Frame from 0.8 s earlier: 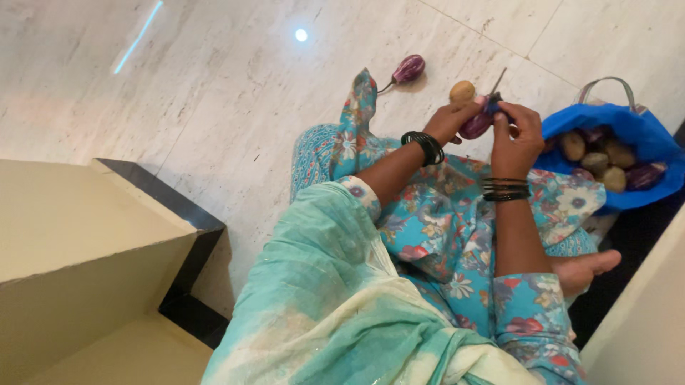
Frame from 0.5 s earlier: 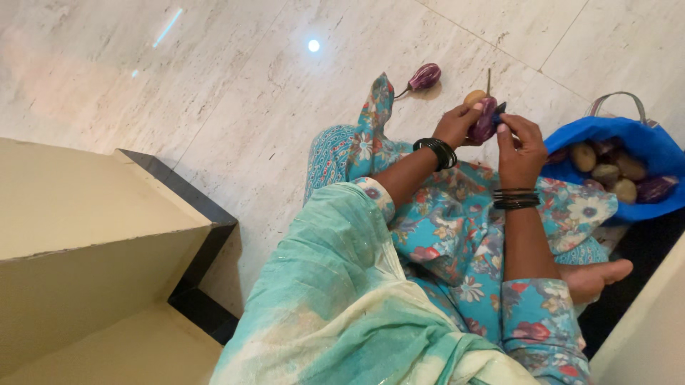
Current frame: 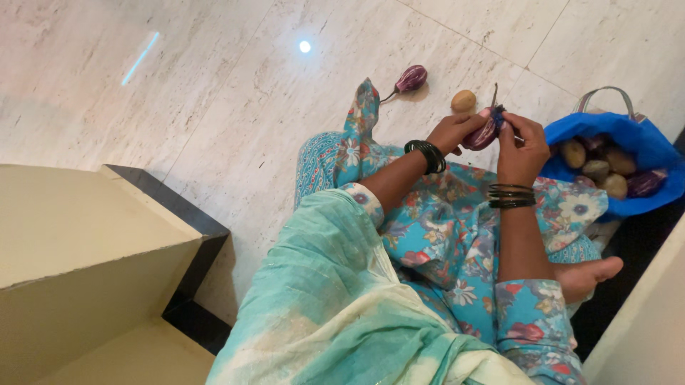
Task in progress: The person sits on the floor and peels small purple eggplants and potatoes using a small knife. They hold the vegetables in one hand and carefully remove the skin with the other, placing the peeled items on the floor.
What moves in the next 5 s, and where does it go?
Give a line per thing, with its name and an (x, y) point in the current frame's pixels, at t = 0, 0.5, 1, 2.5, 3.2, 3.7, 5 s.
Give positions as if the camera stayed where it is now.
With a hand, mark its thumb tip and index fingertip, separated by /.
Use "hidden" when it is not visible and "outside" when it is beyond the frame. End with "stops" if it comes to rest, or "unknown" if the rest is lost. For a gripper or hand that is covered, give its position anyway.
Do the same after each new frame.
purple eggplant with long stem: (483, 132) (469, 107) (489, 132) (463, 113) (455, 114) (479, 138) (456, 108)
small blue peeling knife: (499, 117) (470, 128) (507, 119) (474, 126) (470, 134) (508, 124) (470, 120)
left hand: (483, 115)/(482, 124) (461, 98)/(470, 103) (489, 118)/(484, 126) (464, 94)/(467, 104) (454, 97)/(460, 104) (482, 115)/(481, 131) (455, 92)/(458, 94)
right hand: (506, 123)/(506, 113) (474, 132)/(475, 122) (511, 122)/(513, 115) (479, 130)/(481, 120) (474, 137)/(474, 126) (510, 127)/(511, 117) (470, 131)/(474, 115)

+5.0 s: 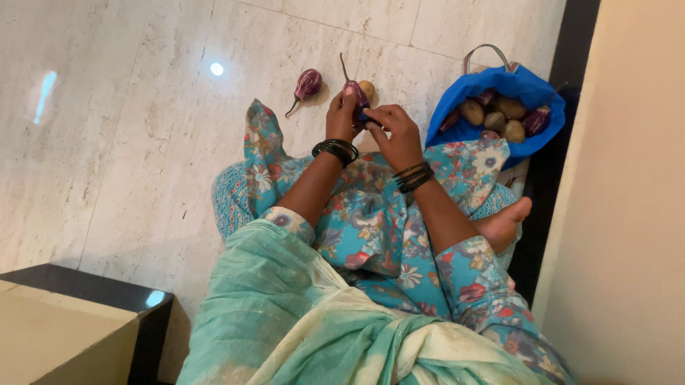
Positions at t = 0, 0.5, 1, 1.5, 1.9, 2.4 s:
purple eggplant with long stem: (356, 103) (384, 118) (363, 106) (374, 115) (362, 110) (373, 111)
small blue peeling knife: (365, 114) (395, 99) (369, 111) (383, 100) (366, 111) (382, 100)
left hand: (350, 88)/(355, 88) (381, 99)/(385, 110) (355, 88)/(365, 93) (369, 95)/(377, 102) (356, 88)/(366, 97) (368, 95)/(373, 97)
right hand: (369, 125)/(366, 110) (399, 101)/(399, 87) (376, 117)/(372, 106) (389, 108)/(385, 96) (372, 116)/(367, 105) (388, 106)/(385, 95)

